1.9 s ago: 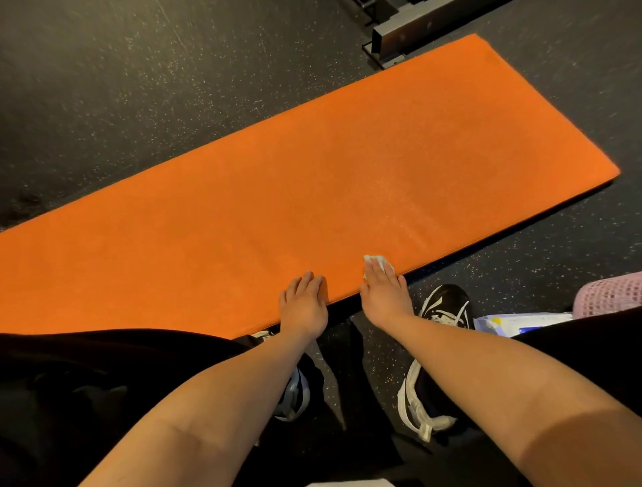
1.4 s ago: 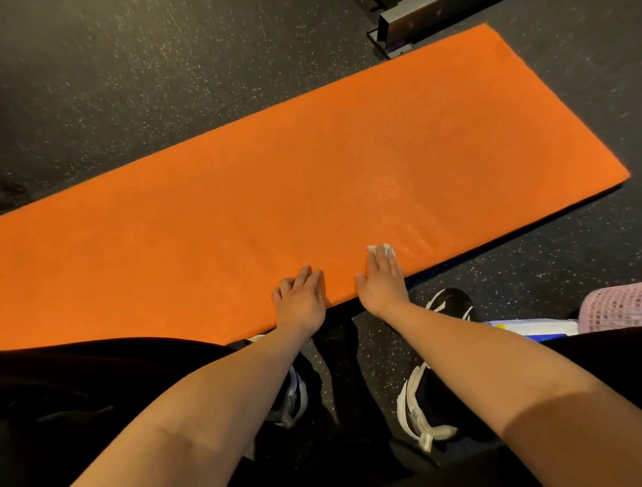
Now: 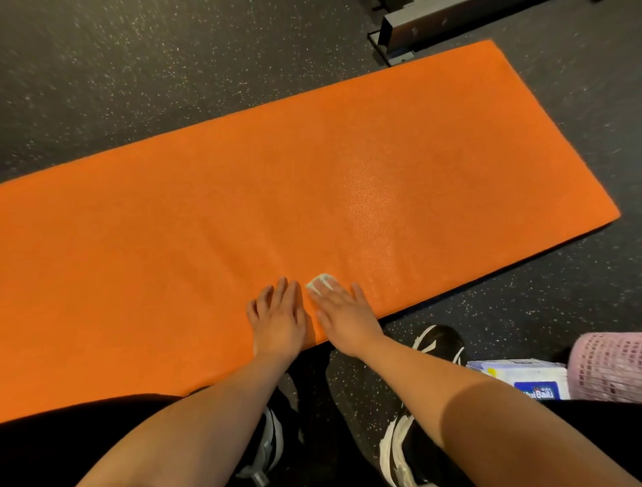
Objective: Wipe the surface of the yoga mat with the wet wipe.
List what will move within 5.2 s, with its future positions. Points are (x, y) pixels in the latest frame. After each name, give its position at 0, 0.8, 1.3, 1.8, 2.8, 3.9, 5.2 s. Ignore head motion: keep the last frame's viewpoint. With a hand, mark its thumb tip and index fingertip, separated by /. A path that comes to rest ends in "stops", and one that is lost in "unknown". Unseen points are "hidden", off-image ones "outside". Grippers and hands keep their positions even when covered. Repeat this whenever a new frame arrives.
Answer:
white wet wipe: (322, 283) (348, 292) (331, 295) (308, 275) (301, 243) (309, 216) (326, 186)
left hand: (298, 304)/(292, 281) (301, 308)/(294, 284) (301, 310)/(298, 289) (292, 290)/(292, 270) (286, 258)/(285, 242) (281, 246)/(277, 227) (288, 221)/(281, 199)
right hand: (320, 308)/(312, 283) (328, 315)/(334, 287) (314, 319)/(318, 292) (301, 304)/(292, 275) (297, 265)/(291, 244) (306, 236)/(304, 214) (312, 209)/(320, 186)

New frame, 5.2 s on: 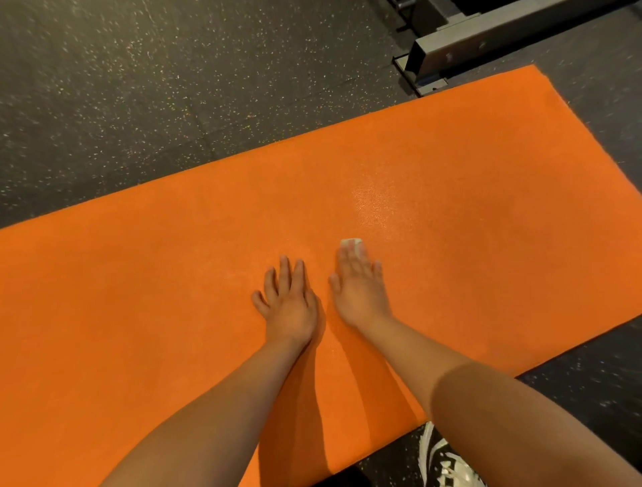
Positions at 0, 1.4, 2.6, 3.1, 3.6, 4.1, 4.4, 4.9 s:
white wet wipe: (351, 245) (361, 201) (306, 188) (300, 173) (297, 153) (305, 133) (296, 135) (293, 219)
left hand: (306, 288)/(297, 260) (300, 248)/(288, 226) (291, 213)/(282, 193) (287, 196)/(277, 177) (284, 171)/(272, 154) (284, 171)/(271, 154) (287, 179)/(274, 158) (294, 238)/(287, 221)
right hand: (335, 273)/(343, 243) (351, 225)/(361, 200) (307, 210)/(307, 185) (305, 195)/(300, 169) (306, 172)/(299, 149) (313, 154)/(307, 128) (300, 162)/(296, 132) (304, 233)/(291, 213)

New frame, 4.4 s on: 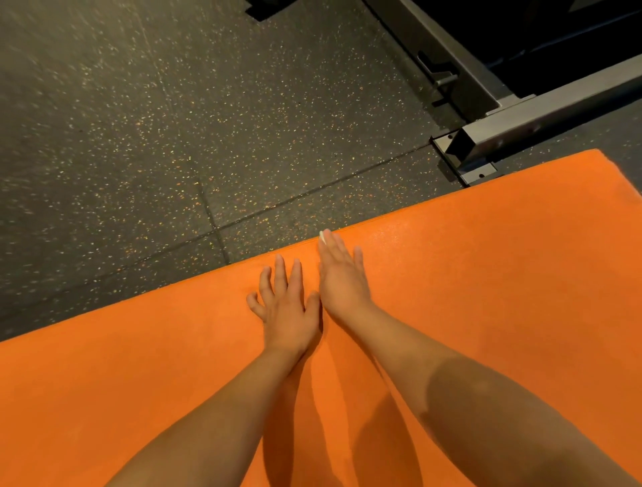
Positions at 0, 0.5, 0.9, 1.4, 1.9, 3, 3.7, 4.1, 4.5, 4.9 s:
white wet wipe: (323, 237) (320, 355) (348, 474) outside outside hidden outside outside outside outside
orange yoga mat: (326, 387) (326, 387) (326, 387) (326, 387) (288, 400) (380, 466) outside stops
left hand: (312, 294)/(296, 263) (321, 384)/(310, 349) outside outside outside outside outside outside outside outside
right hand: (326, 268)/(323, 233) (334, 376)/(317, 345) outside/(341, 474) outside outside outside outside outside outside outside

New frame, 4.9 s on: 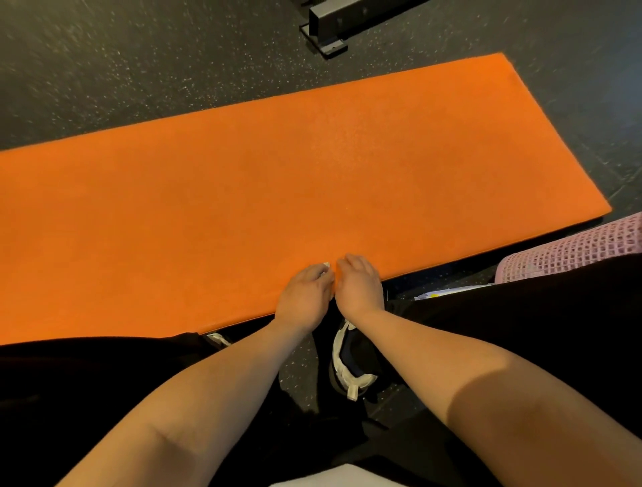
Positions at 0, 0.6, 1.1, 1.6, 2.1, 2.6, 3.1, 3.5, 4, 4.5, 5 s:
white wet wipe: (327, 266) (284, 270) (246, 274) (259, 272) (276, 247) (279, 258) (328, 249) (282, 259) (294, 244) (283, 239) (284, 227)
left hand: (330, 283)/(331, 271) (331, 289)/(335, 261) (253, 290)/(246, 272) (263, 284)/(259, 266) (277, 258)/(271, 240) (270, 258)/(279, 271) (261, 269)/(259, 258) (265, 281)/(257, 263) (267, 267)/(263, 252) (264, 264)/(263, 249) (254, 256)/(254, 242)
right hand: (341, 272)/(342, 256) (339, 269)/(339, 257) (319, 281)/(317, 261) (316, 279)/(316, 265) (278, 256)/(286, 243) (290, 259)/(279, 256) (329, 264)/(327, 253) (284, 276)/(277, 254) (289, 263)/(287, 241) (281, 256)/(277, 237) (281, 250)/(279, 228)

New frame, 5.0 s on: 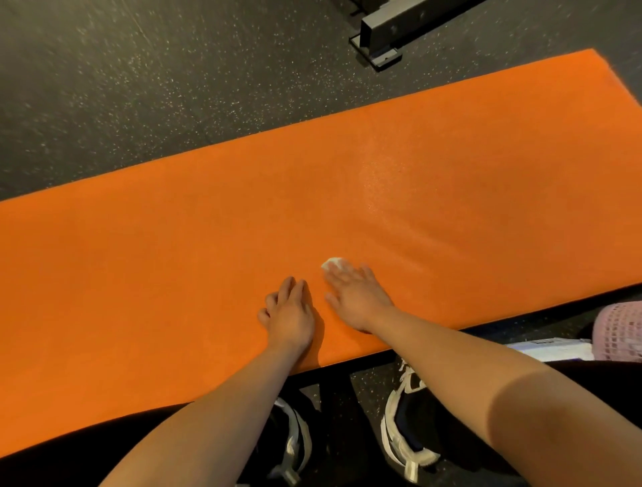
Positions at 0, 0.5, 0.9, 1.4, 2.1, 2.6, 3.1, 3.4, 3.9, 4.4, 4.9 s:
white wet wipe: (333, 265) (339, 250) (322, 257) (324, 253) (336, 235) (329, 246) (319, 249) (344, 229) (316, 232) (328, 236) (314, 222)
left hand: (301, 297)/(301, 280) (307, 288)/(301, 268) (308, 288)/(302, 270) (306, 281)/(302, 260) (308, 274)/(300, 255) (313, 274)/(308, 257) (313, 272)/(308, 253) (310, 260)/(306, 244) (307, 255)/(304, 237) (311, 256)/(304, 238) (304, 252)/(300, 234)
right hand: (330, 291)/(327, 265) (334, 273)/(332, 250) (315, 283)/(313, 259) (319, 277)/(317, 253) (324, 257)/(327, 236) (321, 269)/(320, 248) (317, 271)/(311, 248) (328, 252)/(335, 231) (312, 253)/(310, 233) (319, 258)/(321, 239) (309, 245)/(306, 223)

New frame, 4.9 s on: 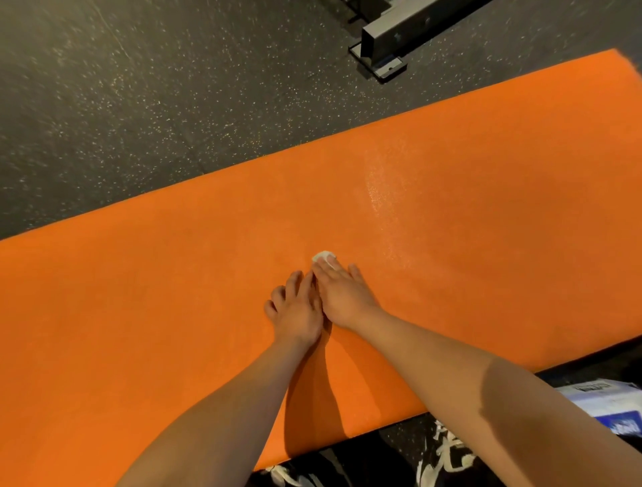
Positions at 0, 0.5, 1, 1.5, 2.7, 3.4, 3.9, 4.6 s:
white wet wipe: (324, 259) (320, 250) (322, 236) (318, 228) (353, 173) (316, 175) (319, 163) (349, 131)
left hand: (315, 295)/(309, 272) (312, 273)/(305, 251) (311, 263)/(309, 245) (306, 244)/(299, 226) (301, 221)/(293, 202) (300, 201)/(292, 183) (301, 192)/(293, 176) (306, 177)/(295, 161)
right hand: (320, 287)/(315, 260) (323, 269)/(314, 248) (321, 260)/(315, 235) (318, 251)/(310, 230) (346, 194)/(347, 173) (313, 194)/(311, 175) (314, 185)/(313, 163) (338, 151)/(343, 129)

